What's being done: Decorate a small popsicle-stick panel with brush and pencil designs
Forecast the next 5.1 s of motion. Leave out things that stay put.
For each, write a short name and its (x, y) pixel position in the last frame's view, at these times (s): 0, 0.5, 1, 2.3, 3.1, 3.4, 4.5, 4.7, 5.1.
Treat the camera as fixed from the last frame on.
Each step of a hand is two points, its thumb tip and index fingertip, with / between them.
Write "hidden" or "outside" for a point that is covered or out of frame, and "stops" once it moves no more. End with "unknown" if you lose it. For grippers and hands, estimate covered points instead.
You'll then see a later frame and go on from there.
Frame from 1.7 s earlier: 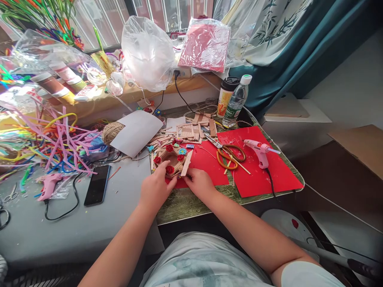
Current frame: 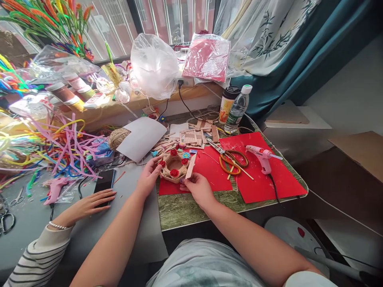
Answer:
twine basket with red flowers: (174, 166) (175, 166) (175, 166) (181, 172) (180, 170) (181, 172) stops
small popsicle-stick panel: (191, 166) (191, 165) (192, 166) (199, 161) (196, 156) (191, 152) (210, 157) stops
left hand: (161, 165)/(162, 157) (161, 167)/(161, 157) (157, 167)/(160, 160) (163, 174)/(167, 165) (165, 179)/(166, 167) (165, 180)/(163, 173) (179, 192)/(191, 155) (179, 191)/(192, 154) (179, 191)/(190, 152)
right hand: (181, 179)/(185, 180) (181, 181)/(186, 179) (181, 185)/(186, 183) (192, 180)/(198, 180) (193, 175)/(197, 173) (198, 168)/(198, 164) (214, 157)/(212, 157) stops

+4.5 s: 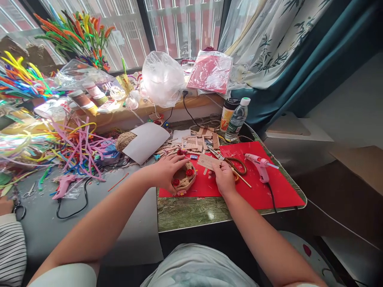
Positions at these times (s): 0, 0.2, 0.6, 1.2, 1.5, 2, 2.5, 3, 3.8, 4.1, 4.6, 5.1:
twine basket with red flowers: (183, 176) (184, 177) (183, 176) (148, 174) (144, 176) (139, 176) stops
small popsicle-stick panel: (209, 163) (210, 163) (210, 163) (195, 173) (196, 172) (188, 184) (188, 180) stops
red pencil: hidden hidden hidden (171, 163) (171, 163) (171, 163) (171, 163) (171, 163) (170, 165) (183, 146) (208, 169) (210, 169)
left hand: (177, 194)/(191, 160) (177, 194)/(192, 159) (178, 193)/(190, 157) (147, 189)/(152, 154) (140, 191)/(142, 156) (193, 214)/(193, 195) (194, 210)/(192, 191) (195, 211)/(192, 192) (196, 215)/(197, 197) (197, 214)/(196, 196) (198, 214)/(198, 192) (199, 212)/(199, 190)
right hand: (213, 163)/(211, 163) (215, 163)/(213, 163) (214, 163)/(212, 163) (198, 174)/(200, 167) (197, 176)/(201, 166) (194, 190)/(193, 185) (195, 178)/(194, 177) (193, 178)/(193, 178) (176, 161)/(174, 162) (181, 151)/(181, 151) (204, 164)/(201, 168) (199, 166)/(200, 165)

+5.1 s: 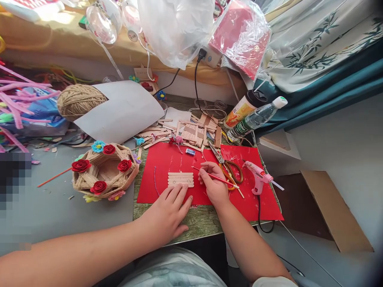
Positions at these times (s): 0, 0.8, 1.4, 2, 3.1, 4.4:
red pencil: (215, 177) (213, 179) (216, 176) (222, 182) (228, 182) (228, 178)
left hand: (190, 228)/(192, 198) (187, 227)/(191, 198) (186, 227)/(190, 202) (185, 227)/(190, 203) (183, 223)/(189, 202) (182, 225)/(188, 202)
right hand: (201, 170)/(200, 167) (200, 169)/(199, 168) (202, 168)/(199, 169) (205, 173)/(205, 180) (210, 173)/(208, 178) (210, 171)/(210, 179)

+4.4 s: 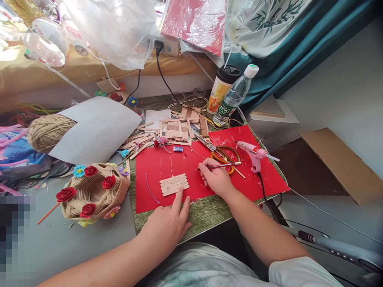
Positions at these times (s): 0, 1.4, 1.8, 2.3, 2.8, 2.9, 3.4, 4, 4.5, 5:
red pencil: (218, 166) (216, 166) (216, 167) (222, 167) (220, 168) (219, 169) (221, 180) (219, 185) (218, 185) (223, 184)
right hand: (199, 163)/(202, 172) (197, 165)/(200, 172) (198, 165)/(201, 173) (203, 163)/(203, 171) (202, 164)/(203, 173) (201, 164)/(203, 173) (204, 170)/(202, 167) (203, 181)/(203, 183) (203, 183)/(203, 186) (207, 179)/(207, 179)

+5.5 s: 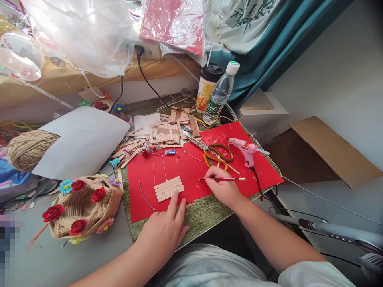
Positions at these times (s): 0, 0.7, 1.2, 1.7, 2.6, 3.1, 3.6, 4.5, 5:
red pencil: (222, 179) (223, 179) (222, 179) (222, 180) (229, 184) (219, 171) (207, 166) (206, 171) (206, 173)
right hand: (205, 180)/(205, 183) (208, 176)/(208, 179) (208, 176)/(208, 179) (208, 178)/(208, 180) (210, 182)/(211, 183) (205, 166)/(203, 165) (194, 166)/(194, 167) (194, 169)/(193, 171) (193, 171)/(193, 175)

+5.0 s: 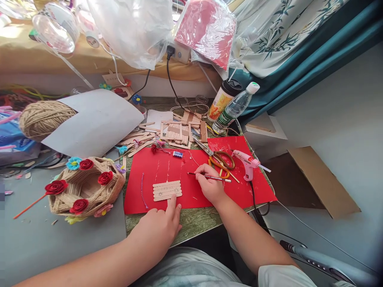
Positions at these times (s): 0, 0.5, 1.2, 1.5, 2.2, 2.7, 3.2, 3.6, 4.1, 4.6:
red pencil: (209, 177) (209, 176) (209, 177) (210, 176) (211, 175) (211, 175) (217, 177) (221, 174) stops
left hand: (176, 225)/(180, 207) (176, 225)/(180, 207) (176, 226)/(180, 207) (176, 225)/(180, 207) (176, 225)/(179, 207) (176, 224)/(180, 207) (175, 225)/(180, 207) (176, 225)/(180, 207) (173, 227)/(181, 209) (175, 233)/(182, 209)
right hand: (198, 173)/(197, 176) (198, 173)/(197, 176) (198, 173)/(197, 176) (198, 173)/(197, 176) (199, 171)/(198, 174) (200, 171)/(199, 173) (201, 168)/(202, 168) (200, 167)/(201, 173) stops

